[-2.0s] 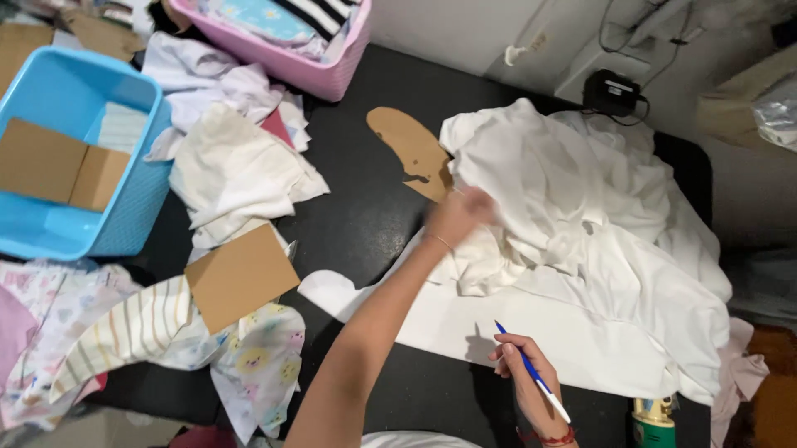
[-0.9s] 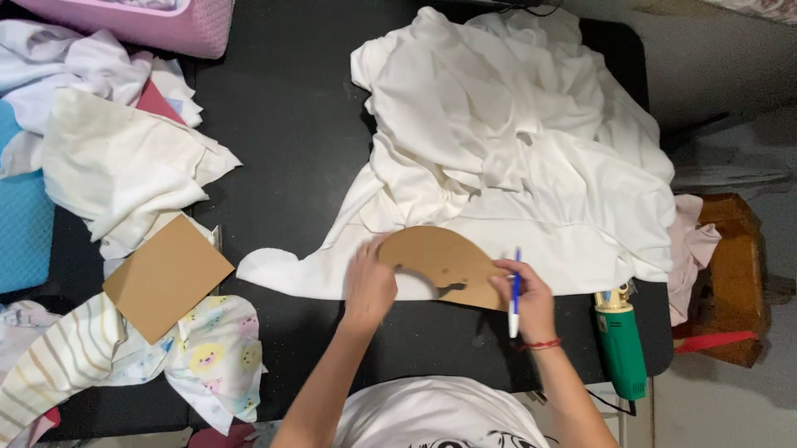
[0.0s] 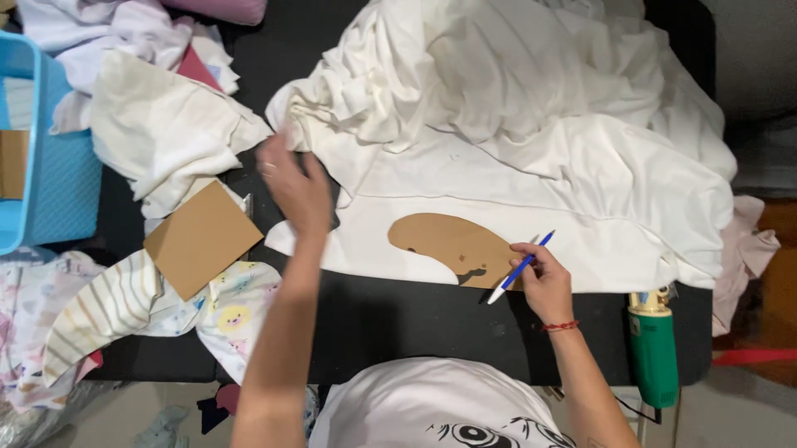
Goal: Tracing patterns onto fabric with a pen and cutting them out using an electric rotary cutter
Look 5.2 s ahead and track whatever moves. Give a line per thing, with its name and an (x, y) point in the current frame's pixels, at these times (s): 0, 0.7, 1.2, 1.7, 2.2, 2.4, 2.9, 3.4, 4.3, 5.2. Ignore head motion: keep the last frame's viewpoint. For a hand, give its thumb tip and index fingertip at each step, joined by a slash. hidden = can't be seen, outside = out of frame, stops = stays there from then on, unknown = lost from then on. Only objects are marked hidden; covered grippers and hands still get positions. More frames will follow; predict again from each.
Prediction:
curved cardboard template: (457, 246) (408, 241) (405, 242) (407, 242) (420, 245) (419, 246) (386, 250) (396, 241) (413, 245) (398, 243)
blue and white pen: (521, 268) (468, 259) (464, 266) (462, 269) (573, 251) (567, 249) (358, 211) (391, 204) (489, 292) (442, 281)
left hand: (305, 152)/(286, 132) (319, 251)/(296, 238) (298, 263)/(283, 256) (396, 261)/(406, 242) (439, 269)/(422, 227) (443, 271)/(426, 227) (442, 271)/(424, 236) (441, 273)/(423, 231) (394, 235)/(391, 229) (337, 223)/(360, 224)
right hand: (514, 260)/(513, 246) (462, 253)/(462, 240) (461, 256)/(461, 244) (458, 260)/(455, 249) (574, 238)/(554, 228) (551, 237)/(548, 236) (351, 220)/(350, 213) (387, 207)/(386, 199) (472, 282)/(472, 273) (432, 277)/(427, 269)

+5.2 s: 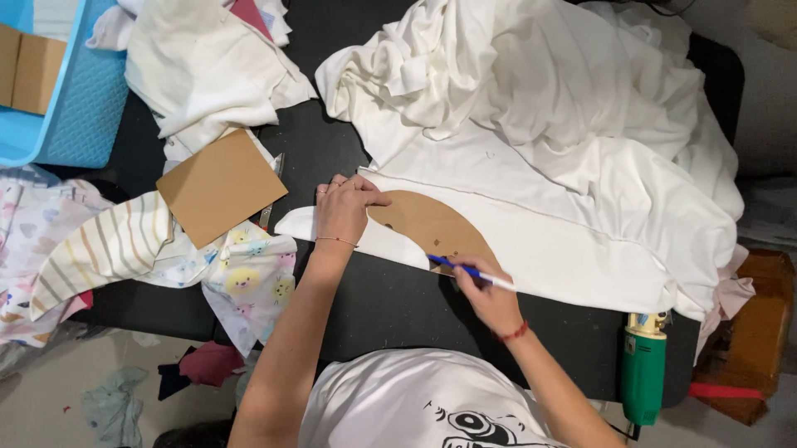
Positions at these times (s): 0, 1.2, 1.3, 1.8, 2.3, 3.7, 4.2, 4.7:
curved cardboard template: (430, 229) (276, 96) (279, 105) stops
blue and white pen: (473, 273) (535, 344) stops
green electric rotary cutter: (644, 368) (650, 338) (648, 333) (596, 406) (552, 366) (530, 271) (507, 233) (477, 203)
left hand: (363, 201)/(387, 206) (298, 190)/(244, 177) (309, 207)/(254, 177) (475, 309)/(483, 281) (485, 314)/(496, 289) (485, 309)/(495, 286) (370, 261)/(369, 238) (375, 262)/(372, 235)
right hand: (457, 269)/(451, 260) (621, 346)/(666, 335) (623, 339)/(661, 329) (579, 399)/(569, 396) (524, 368)/(546, 351) (501, 289)/(522, 254) (492, 255)/(502, 218) (466, 232)/(469, 190)

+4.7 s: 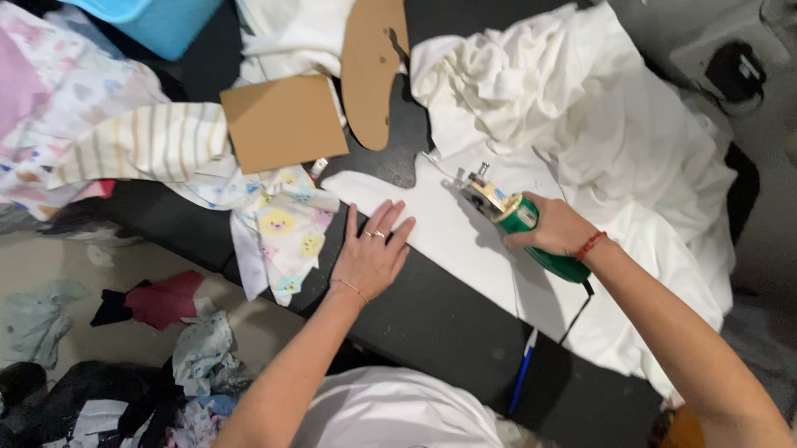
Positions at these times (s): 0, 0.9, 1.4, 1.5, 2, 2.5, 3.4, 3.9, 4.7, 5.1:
green electric rotary cutter: (526, 221) (494, 181) (535, 215) (544, 234) (488, 354) (457, 343) (462, 335) (478, 318) (480, 267) (467, 258)
left hand: (409, 246)/(415, 219) (406, 243)/(411, 218) (406, 245)/(412, 222) (405, 246)/(412, 222) (423, 232)/(431, 187) (406, 296)/(432, 263) (420, 273)/(435, 257) (422, 273)/(436, 257) (422, 273)/(436, 257) (396, 217)/(397, 215)
right hand: (502, 245)/(512, 209) (490, 211)/(485, 165) (524, 247)/(528, 204) (524, 264)/(530, 222) (466, 359)/(482, 333) (436, 335)/(455, 325) (434, 327)/(459, 328) (446, 313)/(475, 305) (455, 285)/(476, 262) (441, 276)/(464, 255)

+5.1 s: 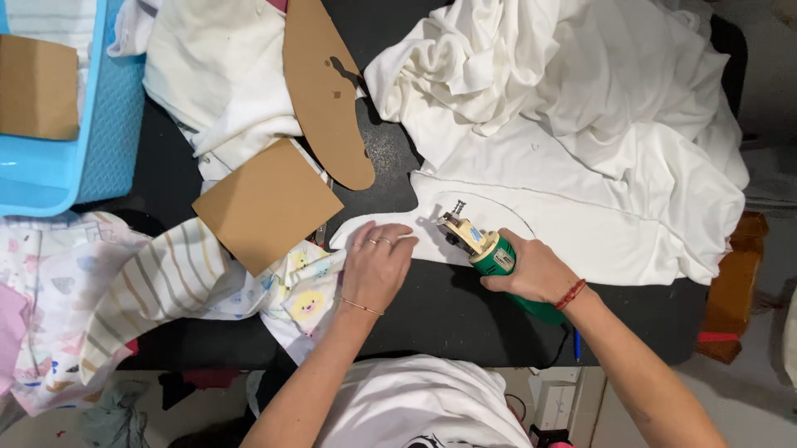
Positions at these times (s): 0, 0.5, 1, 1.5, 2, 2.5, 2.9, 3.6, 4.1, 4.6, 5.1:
green electric rotary cutter: (496, 256) (474, 265) (449, 268) (433, 263) (514, 332) (574, 288) (537, 209) (491, 180) (476, 180) (565, 209) (618, 244)
curved white fabric piece: hidden hidden hidden hidden (475, 219) (485, 234) (482, 252) (481, 252) (479, 253) (485, 258) (496, 272)
forked white fabric scrap: hidden hidden hidden hidden (403, 241) (387, 237) stops
left hand: (414, 246)/(413, 243) (404, 246)/(406, 239) (398, 243)/(400, 238) (386, 238)/(391, 234) (402, 224)/(401, 233) (487, 299)/(499, 278) (489, 307)/(495, 297) (483, 308)/(492, 295) (484, 306)/(493, 295) (484, 313)/(491, 303) (443, 223)/(435, 215)
right hand: (479, 286)/(491, 251) (450, 286)/(471, 254) (414, 274)/(448, 254) (398, 251)/(431, 256) (496, 324)/(504, 313) (552, 308)/(571, 273) (533, 248)/(527, 206) (510, 208)/(481, 175) (504, 200)/(466, 174) (565, 245)/(554, 202) (591, 261)/(643, 246)

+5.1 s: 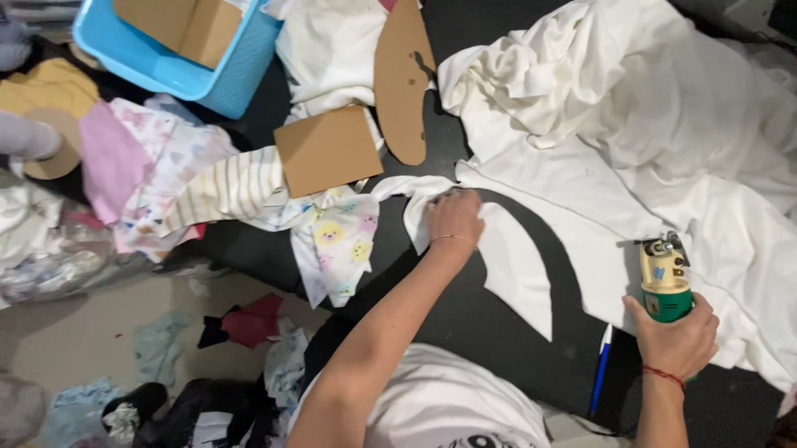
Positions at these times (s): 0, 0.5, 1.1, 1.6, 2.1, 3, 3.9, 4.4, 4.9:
green electric rotary cutter: (666, 294) (657, 313) stops
curved white fabric piece: (513, 261) (409, 280) (370, 252) (370, 252) hidden hidden hidden hidden (361, 277)
pastel animal-print fabric piece: (340, 241) (343, 228) (348, 236) (406, 278) (432, 282) stops
left hand: (478, 214)/(473, 206) (352, 259)/(346, 245) (304, 227)/(305, 212) (356, 259)/(353, 284) (366, 266)/(366, 241) (365, 272)/(355, 257) (364, 257)/(357, 238) (368, 274)/(358, 265) (396, 291)/(390, 276)
right hand: (629, 302)/(694, 298) (607, 292)/(650, 280) (346, 299)/(357, 264) (447, 317)/(452, 298) (484, 314)/(493, 302) (489, 309)/(494, 312) (484, 314)/(501, 315) (479, 315)/(500, 313) (449, 280)/(439, 274)

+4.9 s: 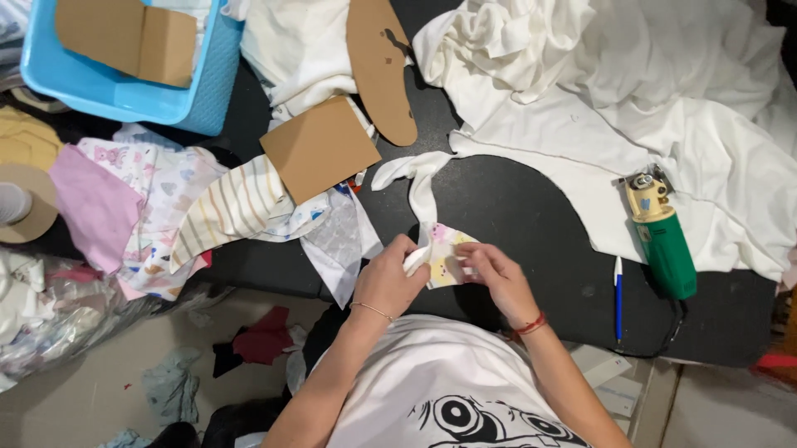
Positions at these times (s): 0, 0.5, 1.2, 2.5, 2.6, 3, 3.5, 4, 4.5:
curved white fabric piece: (426, 259) (420, 253) (425, 252) (308, 275) (304, 280) (294, 276) (256, 275) (281, 266) outside
pastel animal-print fabric piece: (448, 253) (430, 253) (432, 252) (388, 265) (395, 264) (392, 243) (374, 238) (381, 237) (58, 77)
left hand: (427, 269)/(416, 258) (342, 266)/(340, 244) (374, 252)/(352, 247) (385, 274)/(389, 252) (384, 273)/(388, 252) (368, 273)/(350, 268) (354, 275)/(330, 273) (359, 273)/(363, 246) (50, 133)/(59, 125)
right hand: (473, 248)/(459, 244) (496, 272)/(506, 267) (486, 270)/(504, 264) (394, 280)/(415, 209) (400, 287)/(429, 206) (419, 251)/(416, 229) (402, 242)/(402, 240) (408, 239)/(408, 235) (419, 234)/(417, 220)

